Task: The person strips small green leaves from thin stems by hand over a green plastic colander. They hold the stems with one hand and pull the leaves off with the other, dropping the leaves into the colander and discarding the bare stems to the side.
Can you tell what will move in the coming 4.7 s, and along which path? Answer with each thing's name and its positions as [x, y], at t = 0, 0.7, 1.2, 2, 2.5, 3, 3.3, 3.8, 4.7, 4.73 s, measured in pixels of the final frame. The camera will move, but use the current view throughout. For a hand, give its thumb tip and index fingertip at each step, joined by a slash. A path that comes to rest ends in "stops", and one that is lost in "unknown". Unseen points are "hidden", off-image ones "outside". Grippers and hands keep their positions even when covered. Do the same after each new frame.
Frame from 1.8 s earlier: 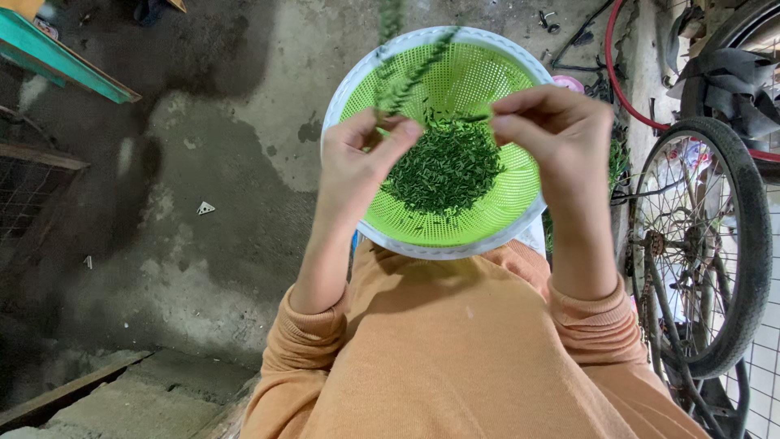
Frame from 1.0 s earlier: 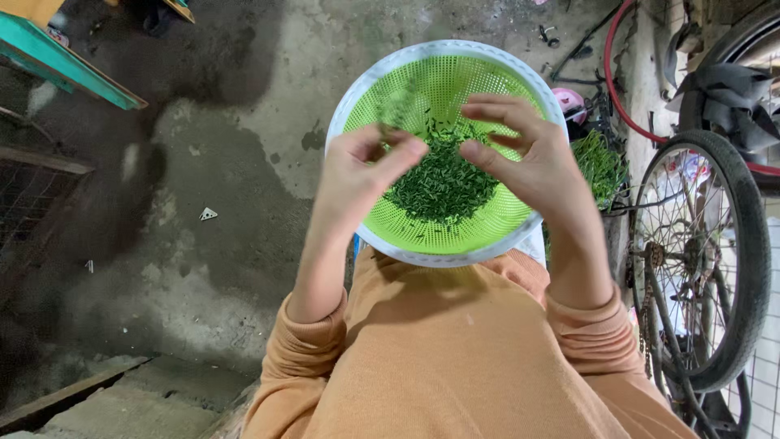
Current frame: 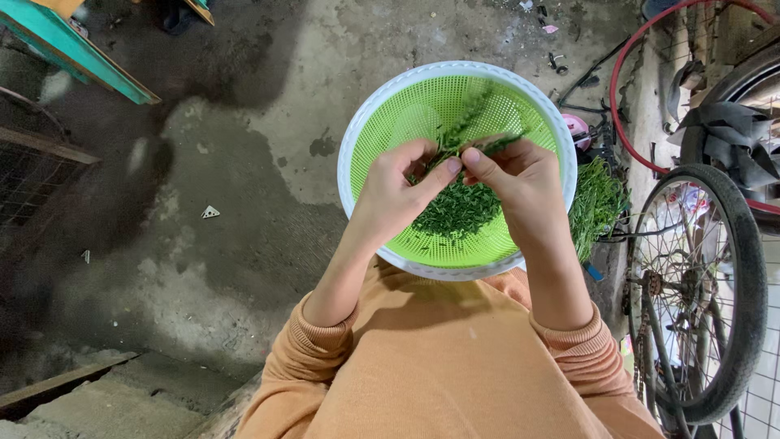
small leafy green sprig: [458, 137] [441, 126] [447, 138] [450, 141] [439, 137] [445, 138] [432, 129] [428, 137] [454, 164] [454, 165]
left hand: [455, 167]/[447, 166] [448, 166]/[440, 167] [449, 163]/[444, 166] [453, 164]/[449, 161] [453, 167]/[447, 159] [455, 166]/[447, 167] [443, 153]/[440, 160] [393, 115]/[397, 112] [443, 157]/[441, 148] [441, 154]/[438, 145]
right hand: [471, 155]/[469, 149] [494, 147]/[489, 139] [489, 145]/[489, 153] [490, 143]/[491, 149] [493, 139]/[490, 143] [487, 148]/[489, 147] [479, 178]/[485, 129] [462, 173]/[448, 159] [472, 177]/[469, 170] [474, 176]/[471, 169]

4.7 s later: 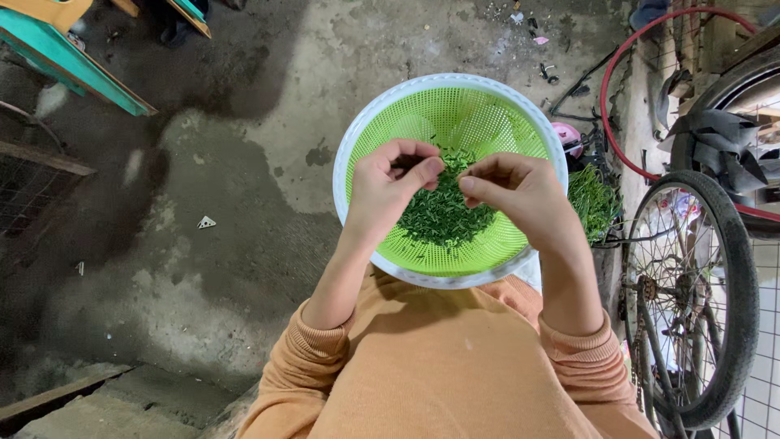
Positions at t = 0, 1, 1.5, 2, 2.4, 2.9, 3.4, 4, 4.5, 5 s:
small leafy green sprig: [448, 173] [448, 176] [465, 173] [503, 157] [488, 173] [497, 191] [494, 188] [457, 168] [498, 220] [468, 183]
left hand: [435, 163]/[433, 154] [442, 176]/[440, 164] [448, 184]/[438, 185] [305, 125]/[237, 104] [436, 165]/[429, 157] [459, 174]/[447, 160] [431, 161]/[417, 153] [441, 169]/[434, 145] [429, 161]/[424, 145] [451, 180]/[446, 176]
right hand: [468, 184]/[466, 177] [479, 186]/[483, 144] [481, 173]/[491, 142] [505, 161]/[518, 128] [497, 169]/[503, 137] [459, 188]/[466, 137] [493, 178]/[497, 133] [471, 182]/[476, 137] [486, 180]/[491, 132] [474, 185]/[479, 141]

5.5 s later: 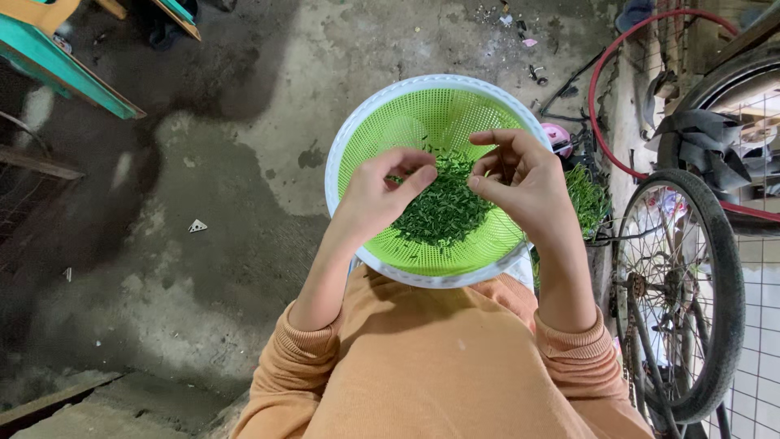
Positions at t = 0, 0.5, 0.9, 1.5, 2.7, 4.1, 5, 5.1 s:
small leafy green sprig: [478, 180] [446, 183] [494, 209] [490, 206] [428, 196] [500, 160] hidden hidden
left hand: [431, 170]/[431, 160] [440, 177]/[437, 170] [419, 158]/[416, 156] [428, 176]/[423, 170] [390, 141]/[405, 143] [354, 129]/[337, 110] [337, 149]/[333, 135] [370, 155]/[367, 139]
right hand: [474, 181]/[476, 140] [446, 190]/[447, 152] [463, 185]/[463, 146] [465, 189]/[461, 161] [434, 202]/[429, 180] [516, 174]/[522, 133] [507, 154]/[495, 142] [575, 140]/[570, 120]

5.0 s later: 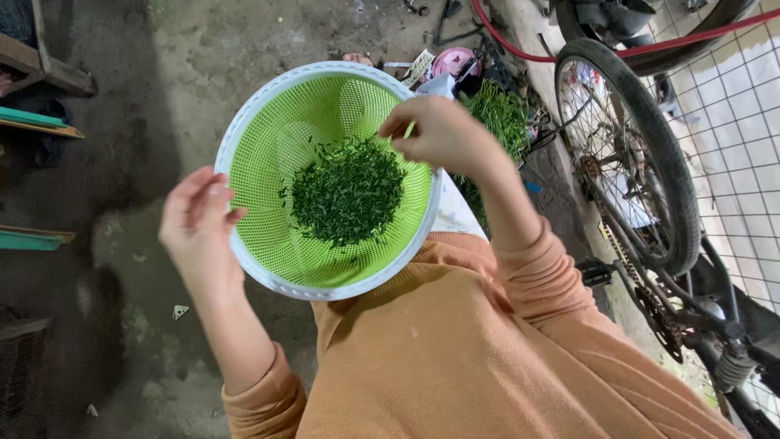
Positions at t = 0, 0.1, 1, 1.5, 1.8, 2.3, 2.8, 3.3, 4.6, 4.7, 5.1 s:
large feathery green sprig: hidden hidden hidden [530, 127] [501, 60] [318, 156] [263, 208] [233, 228] [242, 200] [233, 198] [248, 181]
left hand: [215, 185]/[207, 172] [254, 181]/[248, 165] [334, 166]/[335, 156] [337, 171]/[336, 161] [360, 183]/[349, 153] [358, 173]/[365, 170] [275, 201]/[286, 195] [273, 236]/[266, 212] [283, 207]/[277, 184] [283, 204]/[276, 181] [302, 187]/[297, 161]
right hand: [395, 142]/[381, 132] [457, 109]/[447, 90] [489, 174]/[495, 174] [554, 108]/[543, 117] [522, 78]/[519, 66] [433, 154]/[421, 129] [465, 114]/[455, 104] [416, 160]/[408, 152] [462, 199]/[464, 173] [469, 203]/[471, 178] [421, 168]/[415, 160]

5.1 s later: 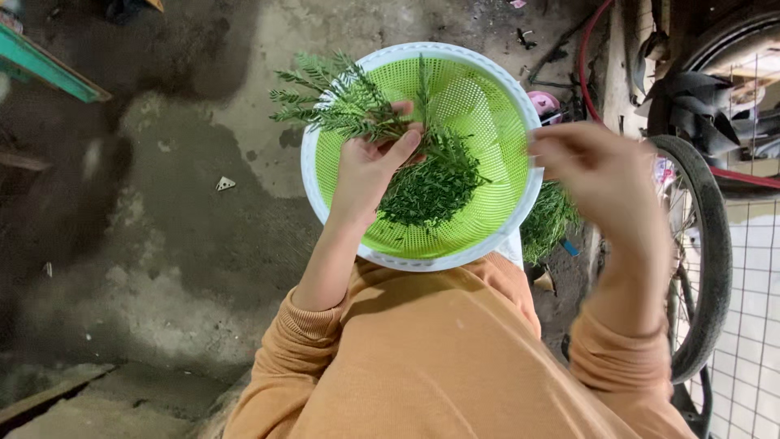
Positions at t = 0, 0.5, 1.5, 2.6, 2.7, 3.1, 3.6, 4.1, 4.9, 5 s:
large feathery green sprig: [360, 112] [405, 59] [417, 74] [383, 65] [378, 65] [385, 73] [388, 76] [392, 80] [372, 65] [380, 65]
left hand: [413, 134]/[409, 108] [395, 123]/[431, 102] [439, 149]/[438, 134] [433, 147]/[421, 138] [422, 147]/[413, 135] [436, 145]/[429, 139] [446, 153]/[422, 157] [446, 155]/[408, 162] [435, 151]/[399, 159] [441, 155]/[407, 162]
right hand: [538, 150]/[530, 141] [463, 138]/[451, 138] [465, 136]/[461, 136] [469, 132]/[465, 132] [486, 124]/[478, 130] [481, 130]/[476, 131] [487, 127]/[480, 129] [484, 126]/[477, 128] [471, 158]/[476, 121] [459, 157]/[458, 129]

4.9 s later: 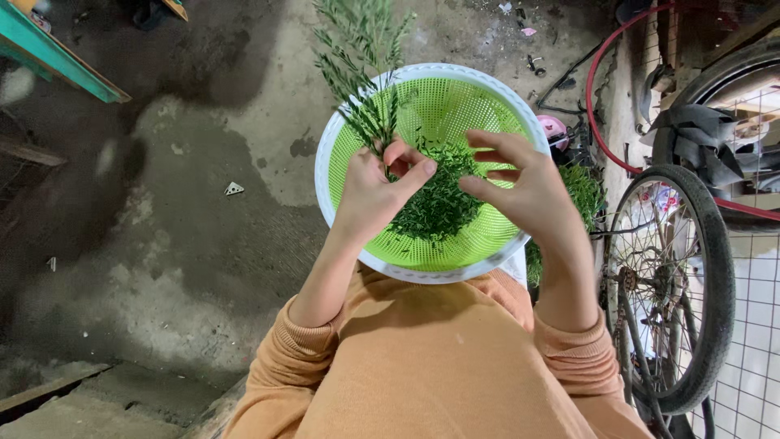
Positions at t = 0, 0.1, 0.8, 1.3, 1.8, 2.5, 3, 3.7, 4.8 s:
large feathery green sprig: [368, 85] [376, 86] [399, 87] [461, 110] [388, 102] [400, 100] [358, 77] [369, 112] [394, 97]
left hand: [431, 167]/[396, 175] [437, 171]/[404, 178] [434, 160]/[411, 162] [466, 187]/[451, 191] [422, 139]/[439, 149] [442, 154]/[438, 164] [409, 135]/[410, 144] [422, 148]/[432, 142] [434, 160]/[427, 150]
right hand: [467, 173]/[471, 137] [455, 172]/[453, 144] [544, 131]/[561, 97] [459, 149]/[456, 152] [465, 146]/[460, 143] [452, 162]/[456, 150] [488, 166]/[494, 133] [465, 152]/[468, 150] [465, 156]/[470, 154]

